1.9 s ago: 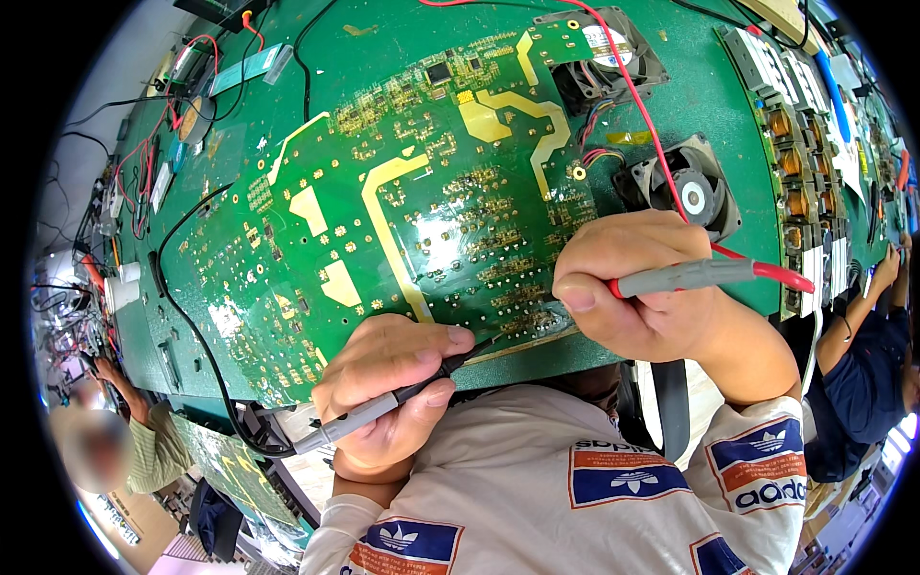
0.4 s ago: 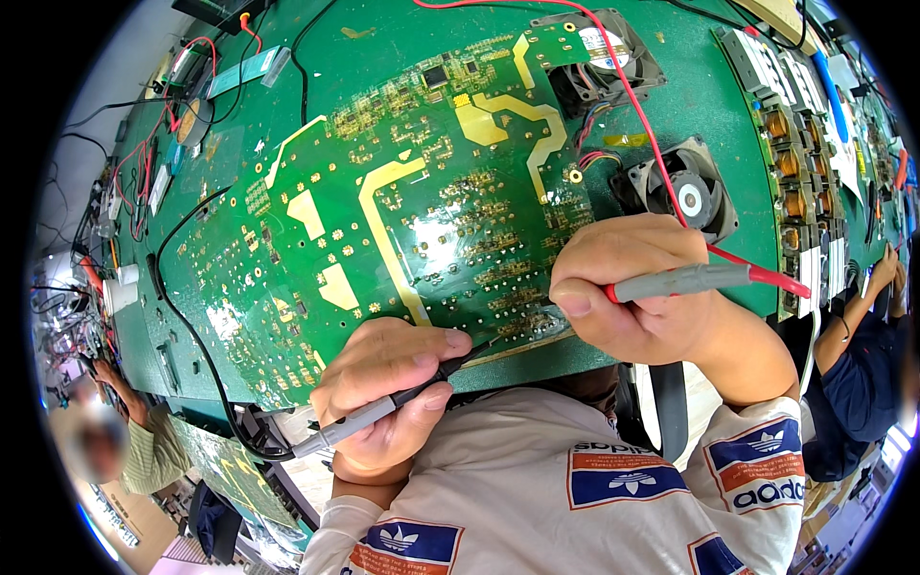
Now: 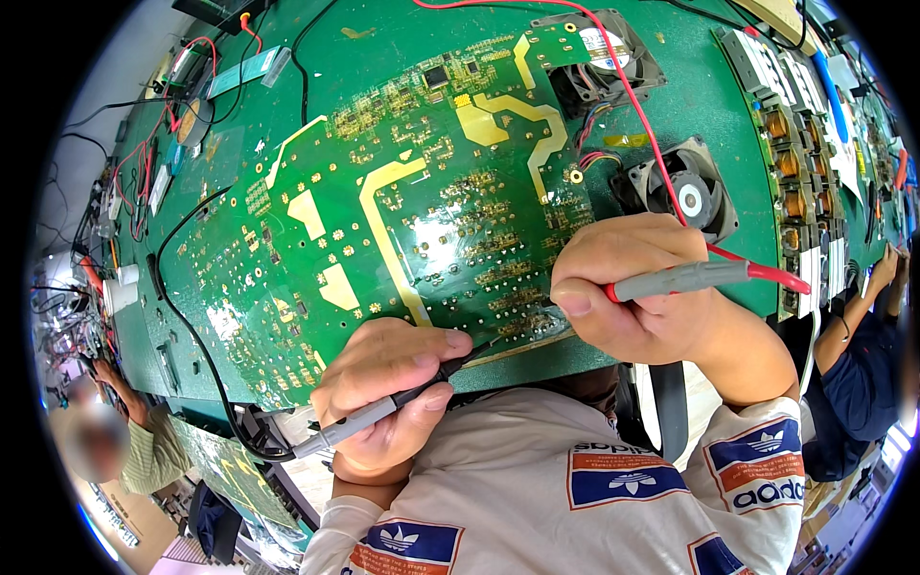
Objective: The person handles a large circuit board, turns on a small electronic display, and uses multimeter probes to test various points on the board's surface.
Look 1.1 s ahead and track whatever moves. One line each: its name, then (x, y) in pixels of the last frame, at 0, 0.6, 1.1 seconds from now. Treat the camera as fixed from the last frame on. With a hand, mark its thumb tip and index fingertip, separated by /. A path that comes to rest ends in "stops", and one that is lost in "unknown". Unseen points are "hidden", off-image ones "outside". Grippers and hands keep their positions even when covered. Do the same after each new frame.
right hand: (552, 293)/(565, 285) (545, 300)/(557, 289) (537, 308)/(549, 294)

